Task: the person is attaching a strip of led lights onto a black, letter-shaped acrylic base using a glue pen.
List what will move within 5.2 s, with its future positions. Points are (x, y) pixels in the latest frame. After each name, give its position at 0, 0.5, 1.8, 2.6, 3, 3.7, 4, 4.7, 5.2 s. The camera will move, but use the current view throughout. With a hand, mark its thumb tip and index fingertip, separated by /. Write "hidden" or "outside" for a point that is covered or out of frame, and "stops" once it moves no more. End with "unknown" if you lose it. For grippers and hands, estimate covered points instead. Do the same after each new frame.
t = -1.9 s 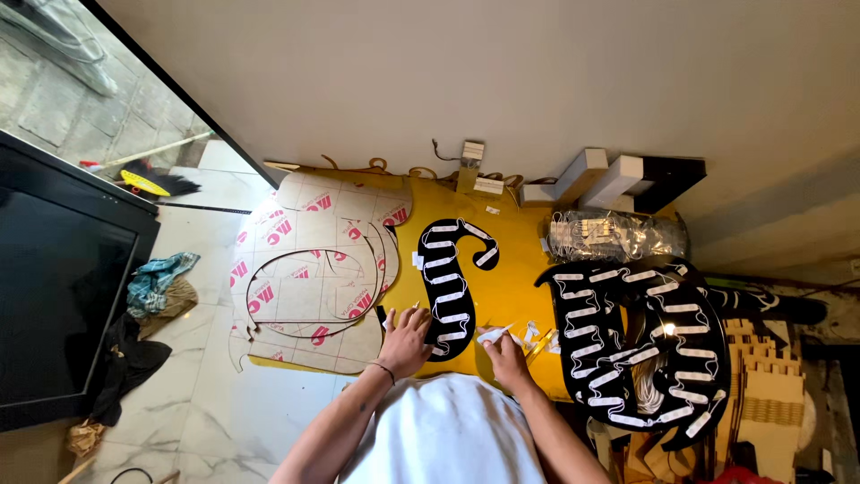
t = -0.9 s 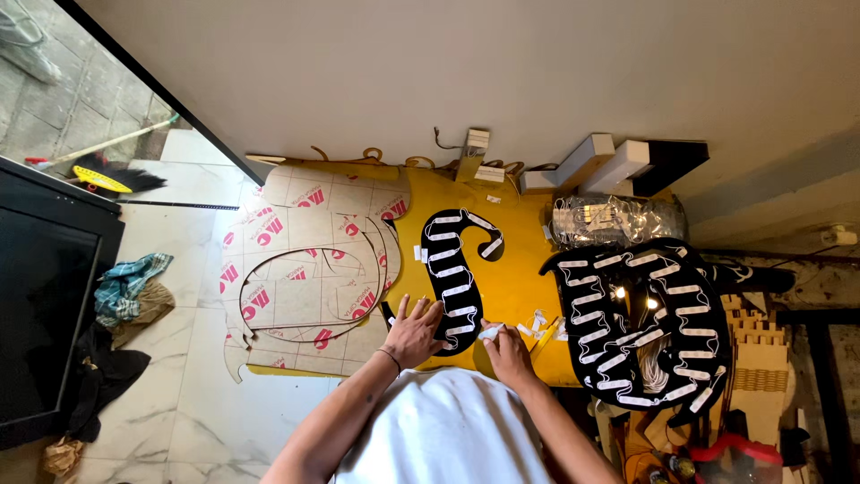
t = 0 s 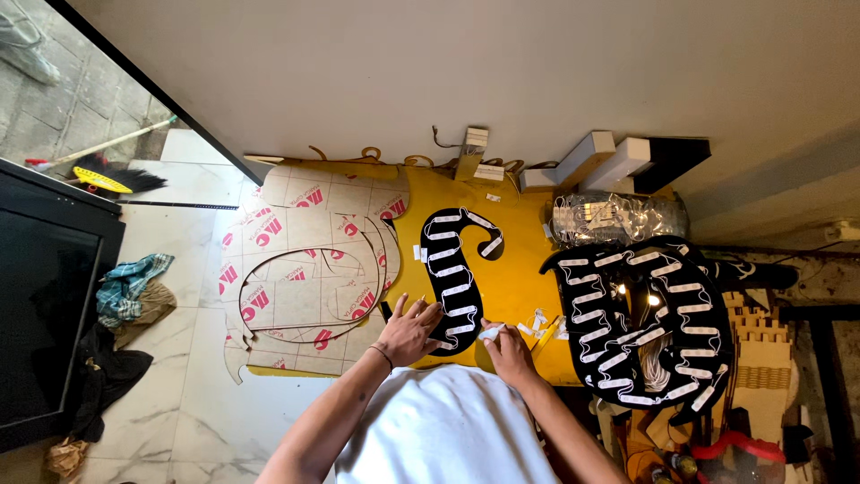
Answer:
left hand: (441, 344)/(440, 313) (444, 346)/(441, 314) (442, 340)/(444, 309) (434, 327)/(445, 310) (425, 329)/(445, 307) (437, 336)/(447, 307) stops
right hand: (482, 340)/(484, 330) (484, 341)/(485, 330) (483, 340)/(484, 330) (484, 342)/(485, 331) (484, 341)/(485, 330) (484, 341)/(485, 331) (483, 342)/(485, 332) (486, 333)/(487, 324) (494, 325)/(494, 340)

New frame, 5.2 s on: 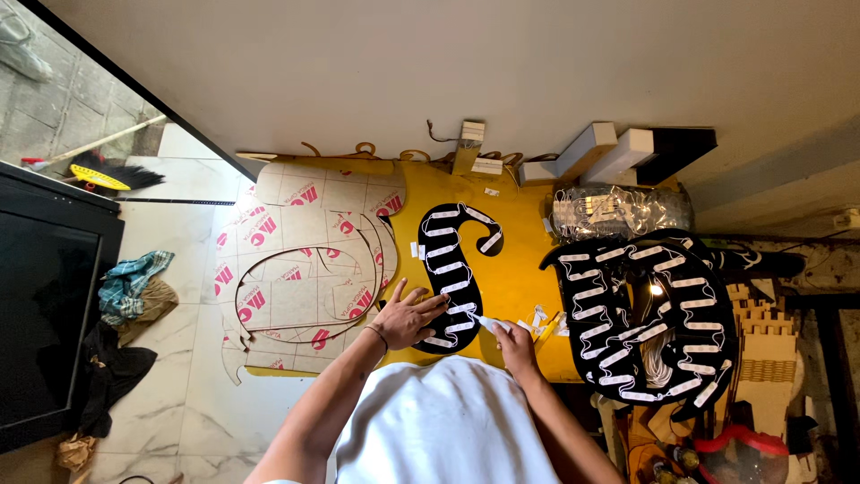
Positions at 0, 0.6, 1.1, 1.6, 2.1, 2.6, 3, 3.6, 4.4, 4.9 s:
small white glue bottle: (490, 324) (487, 320) (486, 320) (486, 321) (481, 320) (481, 319) (491, 316) (457, 310) stops
right hand: (494, 324)/(494, 338) (490, 319)/(488, 336) (490, 318)/(493, 339) (492, 318)/(494, 339) (485, 317)/(489, 338) (486, 317)/(484, 333) (486, 324)/(486, 327) (455, 316)/(454, 304) stops

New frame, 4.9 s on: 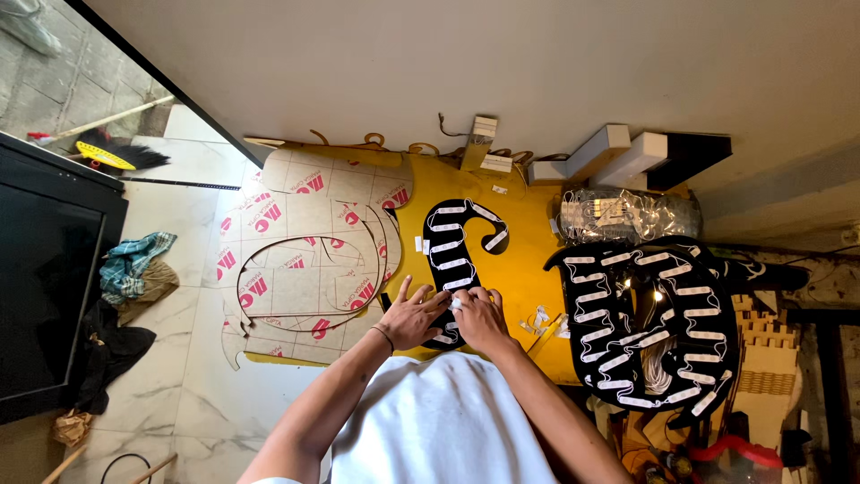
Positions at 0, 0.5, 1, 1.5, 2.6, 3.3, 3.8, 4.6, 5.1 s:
small white glue bottle: (457, 302) (458, 303) (511, 309) (509, 319) stops
right hand: (455, 311)/(455, 304) (456, 310)/(456, 301) (505, 310)/(507, 304) (499, 322)/(504, 314) stops

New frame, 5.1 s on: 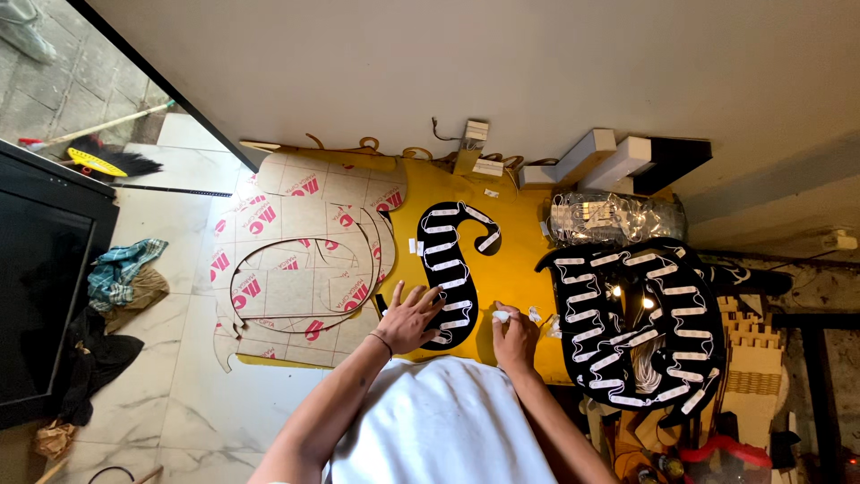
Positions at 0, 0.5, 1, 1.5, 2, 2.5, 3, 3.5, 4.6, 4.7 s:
small white glue bottle: (501, 316) (490, 316) (486, 314) (486, 313) (486, 314) (486, 313) (494, 309) (481, 285) (473, 332) (476, 328)
black S-shaped acrylic letter with LED strip: (447, 273) (447, 273) (447, 273) (447, 273) (447, 273) (447, 273) (447, 273) (447, 272) (448, 307) (447, 308)
left hand: (438, 332)/(443, 301) (435, 330)/(443, 301) (434, 331)/(444, 300) (434, 330)/(444, 300) (434, 331)/(444, 299) (433, 330)/(444, 299) (433, 330)/(444, 299) (434, 330)/(445, 298) (435, 369)/(448, 334) (435, 370)/(448, 335)
right hand: (494, 316)/(499, 309) (490, 317)/(490, 327) (487, 310)/(483, 321) (488, 311)/(482, 319) (487, 311)/(481, 319) (489, 312)/(483, 318) (491, 315)/(488, 314) (472, 291)/(476, 282) (467, 337)/(471, 329) (468, 334)/(473, 326)

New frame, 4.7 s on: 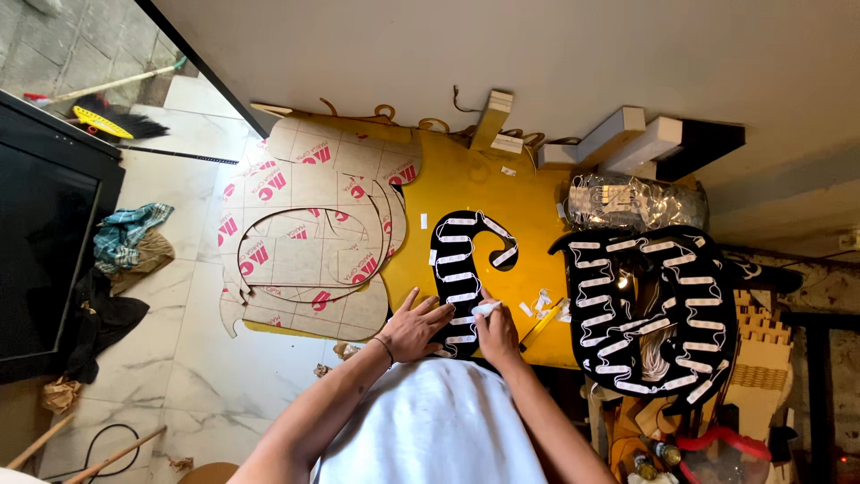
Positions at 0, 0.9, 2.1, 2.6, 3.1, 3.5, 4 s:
small white glue bottle: (484, 308) (479, 296) (488, 276) (491, 277) (490, 276) (495, 282) (525, 281)
right hand: (476, 314)/(481, 306) (472, 302)/(474, 292) (479, 282)/(481, 276) (482, 281)/(481, 271) (480, 282)/(479, 276) (487, 286)/(487, 279) (519, 285)/(527, 278)

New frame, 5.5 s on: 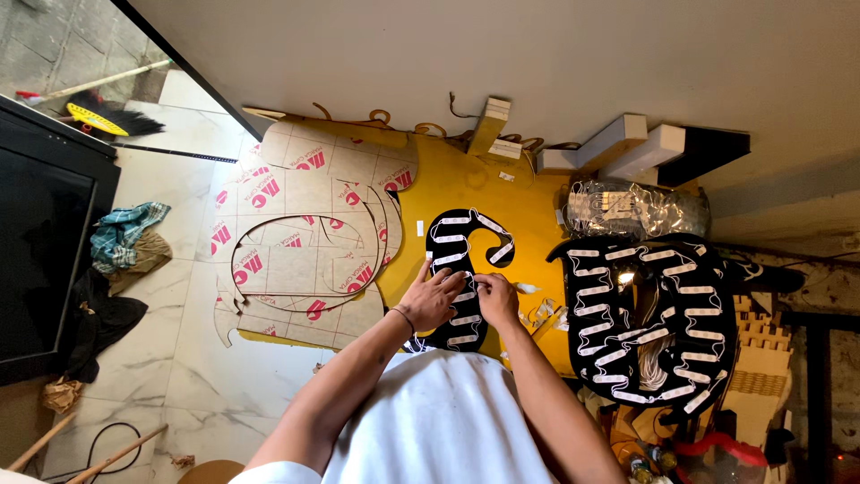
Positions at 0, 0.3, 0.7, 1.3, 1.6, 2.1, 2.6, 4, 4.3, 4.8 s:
right hand: (480, 287)/(474, 278) (481, 285)/(474, 276) (481, 284)/(475, 275) (477, 287)/(475, 279) (477, 285)/(472, 282) (469, 292)/(470, 285) (470, 296)/(468, 287) (463, 309)/(468, 291) (498, 307)/(497, 302) (513, 287)/(520, 279)

